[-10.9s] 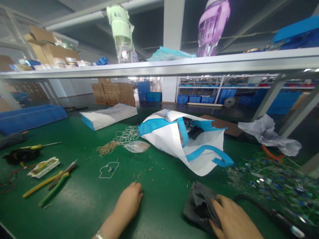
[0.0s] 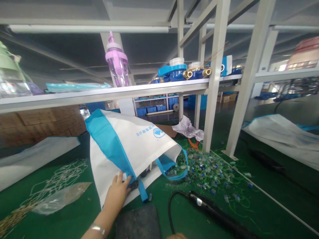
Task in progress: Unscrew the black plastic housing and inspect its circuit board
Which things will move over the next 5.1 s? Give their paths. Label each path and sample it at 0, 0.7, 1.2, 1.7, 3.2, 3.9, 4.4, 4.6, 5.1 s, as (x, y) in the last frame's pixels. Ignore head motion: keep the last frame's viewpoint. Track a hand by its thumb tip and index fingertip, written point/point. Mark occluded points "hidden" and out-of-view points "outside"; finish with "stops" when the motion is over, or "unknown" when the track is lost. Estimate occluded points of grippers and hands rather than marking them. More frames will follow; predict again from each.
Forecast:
white and blue tote bag: (132, 149) (129, 147) (126, 146) (120, 149) stops
black plastic housing: hidden hidden hidden hidden (124, 225) (132, 231) outside outside (144, 227)
white cover with circuit board: hidden hidden hidden hidden (138, 219) (148, 225) outside hidden hidden
black electric screwdriver: (219, 216) (219, 216) (219, 216) (219, 216) (219, 216) (215, 214) (227, 171) (213, 170) (164, 176)
left hand: (128, 185)/(131, 176) (111, 200)/(113, 198) (112, 170)/(110, 175) (119, 177)/(121, 173) (118, 213)/(127, 206) (123, 219)/(132, 208) (146, 234)/(153, 224) outside/(145, 211) (139, 233)/(138, 216)

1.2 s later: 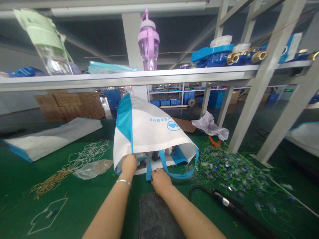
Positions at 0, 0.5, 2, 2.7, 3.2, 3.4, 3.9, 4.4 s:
black plastic housing: hidden hidden (150, 206) (161, 214) (172, 230) (176, 226) (169, 213) (171, 212)
white cover with circuit board: hidden hidden (164, 204) (177, 213) (186, 233) hidden hidden hidden
black electric screwdriver: (242, 214) (242, 214) (242, 214) (246, 220) (287, 179) (278, 174) (217, 169) (206, 172)
left hand: (135, 155)/(132, 159) (141, 162)/(141, 158) (147, 194)/(151, 190) (154, 201)/(158, 193) (179, 221)/(179, 212) (179, 230)/(170, 198) (166, 217)/(162, 202) (168, 220)/(160, 206)
right hand: (153, 180)/(153, 175) (160, 184)/(160, 181) (212, 220)/(205, 215) (258, 231)/(243, 202) (267, 185)/(273, 173) (259, 179)/(260, 168) (225, 173)/(208, 152) (223, 165)/(201, 155)

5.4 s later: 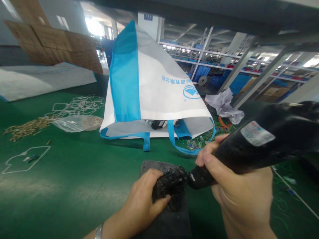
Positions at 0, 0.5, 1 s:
black electric screwdriver: (263, 155) (263, 151) (251, 209)
left hand: (168, 196)/(161, 177) (165, 213)/(157, 170) (166, 203)/(161, 171)

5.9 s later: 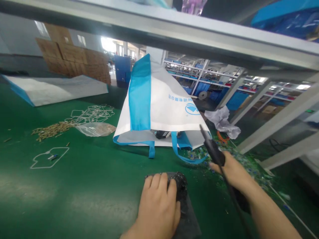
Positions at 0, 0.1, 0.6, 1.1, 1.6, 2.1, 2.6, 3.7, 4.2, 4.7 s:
black plastic housing: (177, 184) (179, 184) (166, 183) (162, 184) (159, 180) (153, 178) (155, 180) (151, 175) (149, 173) (155, 174)
white cover with circuit board: hidden hidden (177, 191) (175, 193) (175, 193) (176, 189) (175, 204) (174, 200) (171, 197) (177, 191)
black electric screwdriver: (230, 176) (225, 177) (226, 188) stops
thin white gasket: hidden hidden hidden hidden hidden hidden hidden hidden (183, 187) (191, 185)
left hand: (173, 197)/(174, 179) (175, 194)/(174, 178) (168, 180)/(163, 171) (166, 184)/(161, 173) (161, 179)/(160, 171) (158, 175)/(156, 173) (158, 176)/(157, 172) (154, 172)/(154, 168) (151, 170)/(153, 167) (160, 174)/(151, 164)
right hand: (210, 162)/(217, 157) (211, 170)/(216, 166) (186, 179)/(185, 161) (177, 188)/(168, 169) (181, 189)/(170, 169) (187, 190)/(175, 168) (177, 182)/(174, 183) (177, 181)/(177, 184) (185, 170)/(185, 181) (193, 171)/(190, 173)

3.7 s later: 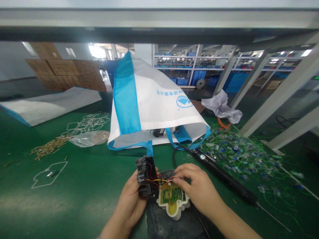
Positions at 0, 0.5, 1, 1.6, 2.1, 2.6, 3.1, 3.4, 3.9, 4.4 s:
white cover with circuit board: (173, 199) (170, 196) (176, 189) (176, 193) (175, 188) (173, 184) (165, 172) (156, 161) (154, 159) (147, 159)
thin white gasket: hidden (179, 185) (187, 182) (180, 185) (174, 184) (176, 179) (177, 174) (168, 177) (176, 173) (204, 148)
left hand: (148, 173)/(152, 169) (146, 172)/(150, 168) (155, 175)/(148, 165) (184, 202)/(172, 181) (158, 181)/(164, 182) (172, 195)/(173, 188) (155, 178)/(153, 170) (147, 163)/(146, 164) (145, 160)/(147, 163) (139, 159)/(141, 156)
right hand: (174, 179)/(175, 182) (179, 167)/(182, 178) (187, 167)/(186, 168) (182, 186)/(171, 172) (184, 182)/(184, 183) (192, 197)/(190, 199) (186, 173)/(185, 176) (178, 180)/(179, 184) (193, 183)/(195, 188) (204, 157)/(202, 159)

